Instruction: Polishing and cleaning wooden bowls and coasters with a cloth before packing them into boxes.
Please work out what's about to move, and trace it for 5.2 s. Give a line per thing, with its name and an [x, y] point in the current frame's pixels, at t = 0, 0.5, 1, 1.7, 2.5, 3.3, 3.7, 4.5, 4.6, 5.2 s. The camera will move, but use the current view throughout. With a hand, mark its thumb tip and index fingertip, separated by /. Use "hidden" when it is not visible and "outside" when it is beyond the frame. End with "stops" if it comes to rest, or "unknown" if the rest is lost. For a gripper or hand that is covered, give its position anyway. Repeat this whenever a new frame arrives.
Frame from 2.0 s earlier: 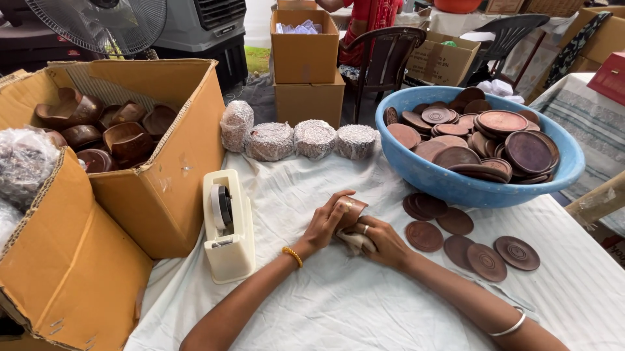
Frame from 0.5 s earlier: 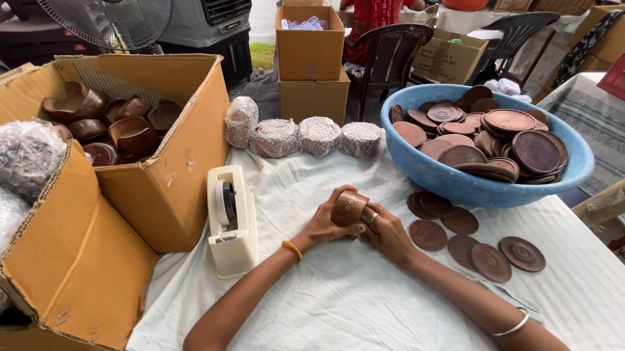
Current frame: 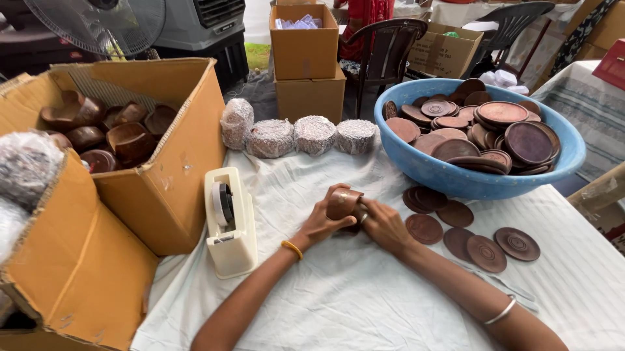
left hand: [358, 222]/[351, 187] [350, 203]/[343, 188] [352, 210]/[341, 182] [354, 214]/[349, 185] [352, 211]/[350, 185] [353, 213]/[349, 190] [351, 209]/[343, 189] [360, 221]/[349, 191] stops
right hand: [363, 218]/[359, 209] [362, 211]/[356, 198] [356, 214]/[352, 200] [360, 218]/[348, 208] [359, 221]/[355, 202] [357, 230]/[346, 220] [361, 228]/[349, 212] [359, 225]/[361, 211] stops

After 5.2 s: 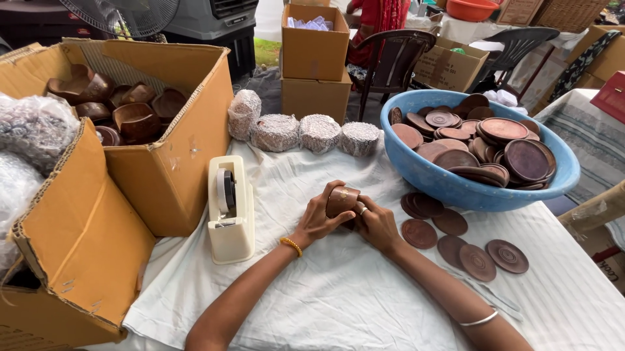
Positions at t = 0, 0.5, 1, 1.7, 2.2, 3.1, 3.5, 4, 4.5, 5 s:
small beige polishing cloth: hidden hidden hidden hidden hidden [355, 191] [355, 187] [356, 186] [343, 194] [343, 197]
left hand: [355, 213]/[343, 183] [351, 209]/[344, 183] [351, 210]/[345, 185] [352, 209]/[342, 184] [356, 217]/[347, 179] [332, 215]/[346, 178] [329, 213]/[344, 176] [334, 211]/[345, 175] stops
right hand: [352, 218]/[352, 203] [354, 216]/[352, 200] [355, 213]/[352, 205] [352, 218]/[349, 203] [354, 215]/[353, 199] [362, 202]/[357, 182] [360, 202]/[358, 178] [364, 208]/[359, 177] [355, 211]/[346, 188] [349, 217]/[334, 202]

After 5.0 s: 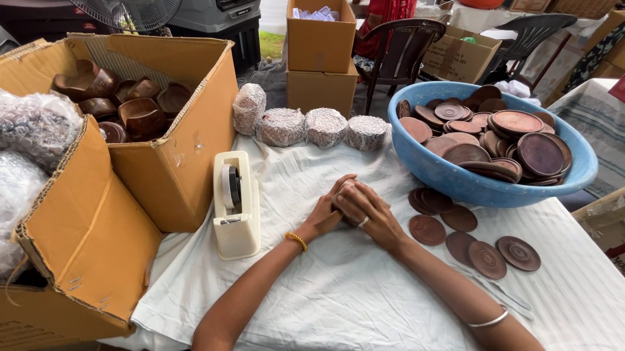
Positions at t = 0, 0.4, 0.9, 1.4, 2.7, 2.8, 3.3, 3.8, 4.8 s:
brown wooden coaster holder bowl: [344, 207] [345, 204] [343, 201] [341, 196] [347, 202] [345, 202] [352, 199] [349, 197] [336, 187]
small beige polishing cloth: [348, 194] [348, 196] [345, 193] [336, 194] [351, 187] [348, 193] [362, 178] [361, 199] [356, 191]
left hand: [342, 207]/[353, 173] [337, 211]/[354, 174] [337, 207]/[350, 174] [346, 193]/[343, 176] [362, 225]/[346, 177] [362, 224]/[345, 176] [362, 226]/[348, 175] [362, 223]/[345, 176] [320, 172]/[339, 175]
right hand: [355, 214]/[339, 199] [367, 208]/[351, 189] [372, 209]/[352, 189] [358, 208]/[340, 201] [368, 204]/[354, 188] [358, 210]/[344, 203] [368, 202]/[362, 172] [371, 198]/[362, 192] [355, 208]/[350, 192]

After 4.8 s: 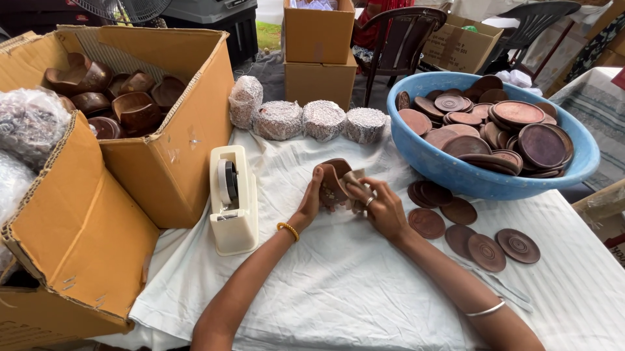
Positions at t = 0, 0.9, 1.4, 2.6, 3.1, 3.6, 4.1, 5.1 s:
brown wooden coaster holder bowl: [334, 183] [332, 184] [344, 196] [334, 183] [356, 203] [351, 199] [346, 189] [349, 191]
small beige polishing cloth: [353, 187] [354, 184] [360, 179] [354, 190] [366, 182] [358, 181] [369, 182] [360, 189]
left hand: [317, 168]/[336, 171] [318, 168]/[335, 169] [338, 183]/[344, 172] [321, 172]/[332, 164] [364, 213]/[349, 176] [358, 204]/[342, 171] [359, 198]/[335, 163] [360, 200]/[339, 162]
right hand: [353, 204]/[347, 188] [364, 195]/[353, 184] [366, 194]/[359, 177] [361, 204]/[352, 179] [374, 192]/[368, 174] [371, 202]/[356, 181] [380, 187]/[375, 169] [368, 199]/[360, 180]

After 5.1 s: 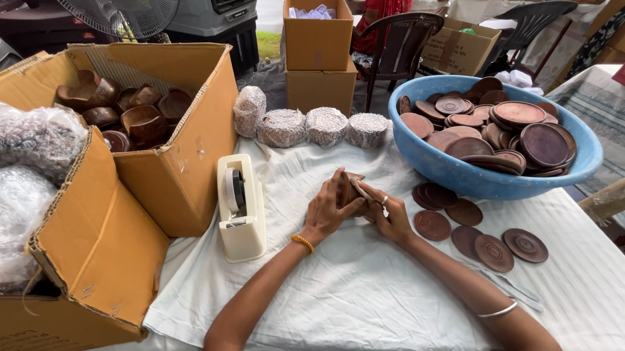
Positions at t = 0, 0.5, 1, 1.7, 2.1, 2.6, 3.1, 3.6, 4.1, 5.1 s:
brown wooden coaster holder bowl: [351, 194] [334, 184] [333, 186] [346, 187] [343, 182] [344, 184] [344, 183] [338, 188] [347, 191] [346, 196]
small beige polishing cloth: [361, 191] [348, 193] [345, 194] [367, 196] [358, 192] [364, 184] [349, 204] [354, 198] [373, 193] hidden
left hand: [362, 202]/[340, 166] [323, 176]/[328, 171] [323, 176]/[331, 171] [352, 192]/[337, 171] [334, 179]/[332, 174] [341, 184]/[330, 173] [351, 193]/[328, 165] [358, 202]/[329, 167] [359, 210]/[331, 163] [365, 217]/[344, 172]
right hand: [370, 201]/[361, 182] [365, 208]/[350, 191] [362, 209]/[348, 196] [372, 201]/[362, 187] [357, 209]/[350, 191] [364, 205]/[360, 183] [350, 219]/[340, 201] [356, 214]/[347, 194] [374, 194]/[371, 175] [352, 215]/[346, 192]

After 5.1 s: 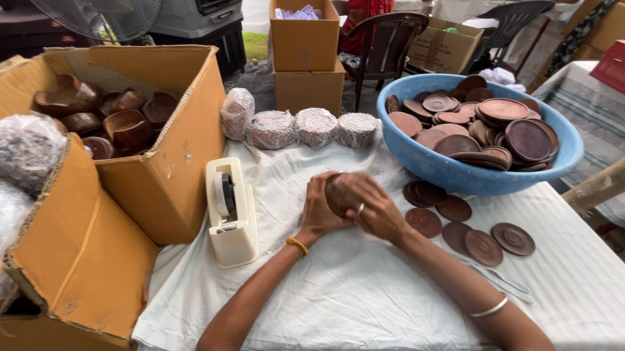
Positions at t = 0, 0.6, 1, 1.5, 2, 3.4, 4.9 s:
brown wooden coaster holder bowl: [339, 195] [339, 194] [341, 200] [348, 209] [346, 197] [338, 201] [337, 190]
small beige polishing cloth: hidden [347, 183] [353, 184] [361, 185] [361, 185] [341, 198] hidden
left hand: [358, 216]/[335, 171] [356, 216]/[330, 171] [363, 223]/[329, 165] [365, 223]/[332, 168] [362, 218]/[321, 164] [359, 217]/[334, 168] [335, 183]/[331, 183]
right hand: [346, 214]/[339, 191] [354, 203]/[351, 178] [353, 202]/[346, 175] [352, 212]/[341, 194] [362, 194]/[363, 174] [345, 201]/[344, 176] [352, 203]/[350, 198]

